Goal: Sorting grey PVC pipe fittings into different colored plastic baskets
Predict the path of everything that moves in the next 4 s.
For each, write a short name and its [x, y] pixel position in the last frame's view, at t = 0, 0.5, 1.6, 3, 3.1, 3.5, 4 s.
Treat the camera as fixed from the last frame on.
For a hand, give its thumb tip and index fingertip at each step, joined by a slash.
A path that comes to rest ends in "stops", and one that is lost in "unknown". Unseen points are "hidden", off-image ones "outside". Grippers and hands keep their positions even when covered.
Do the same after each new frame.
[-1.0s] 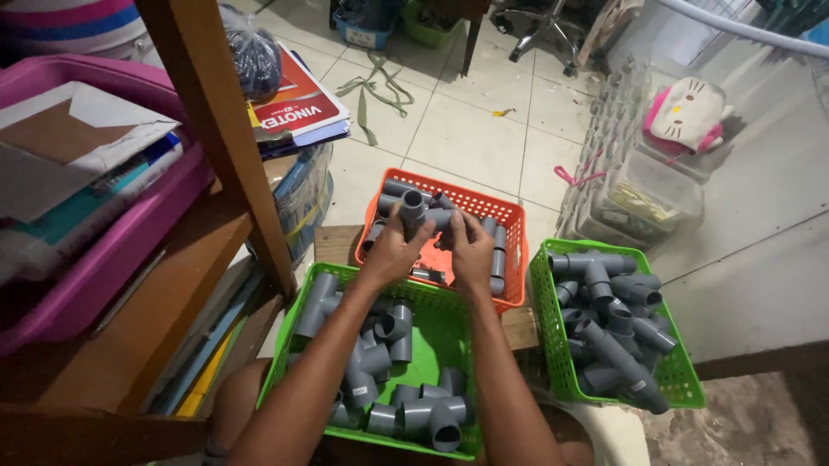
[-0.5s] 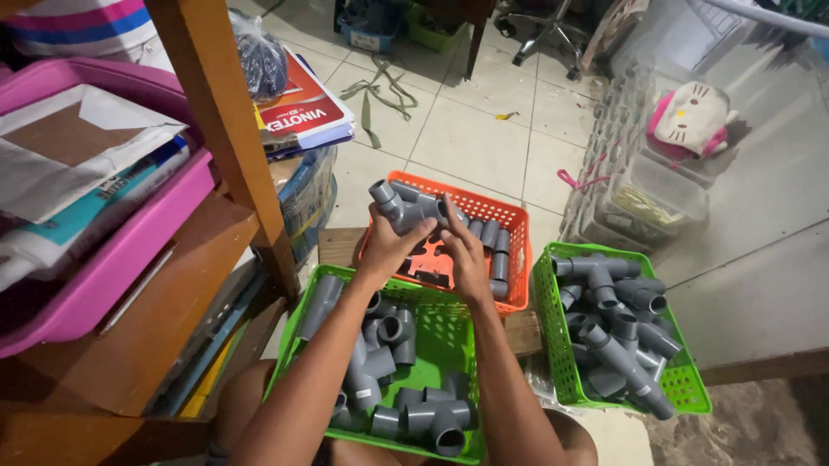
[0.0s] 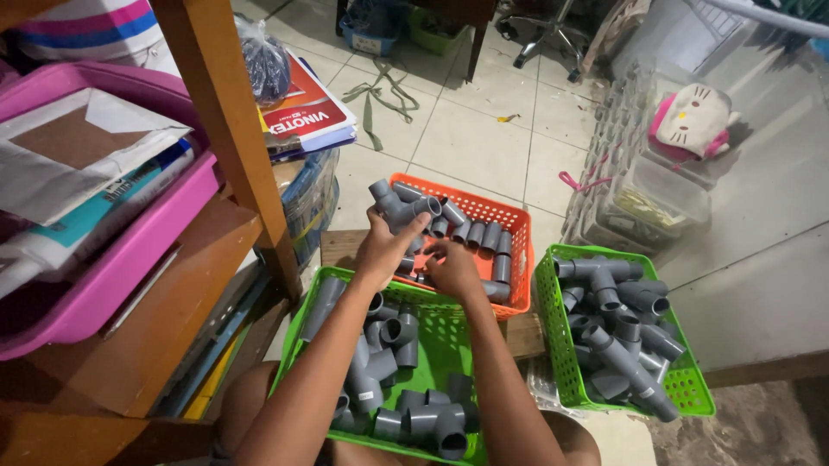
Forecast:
grey PVC tee fitting: [403, 210] [399, 207] [392, 211] [448, 227] [452, 228] [572, 256] [655, 297]
short grey PVC pipe piece: [405, 265] [408, 264] [453, 247] hidden hidden hidden hidden
left hand: [420, 217]/[384, 213] [417, 208]/[383, 209] [406, 210]/[377, 212] [446, 257]/[424, 218] [450, 260]/[429, 220] [460, 264]/[457, 243] [462, 266]/[453, 264]
right hand: [427, 260]/[422, 250] [412, 268]/[413, 270] [445, 241]/[449, 233] [437, 216]/[446, 227] [441, 218]/[462, 224] [565, 249]/[567, 245] [622, 302]/[670, 286]

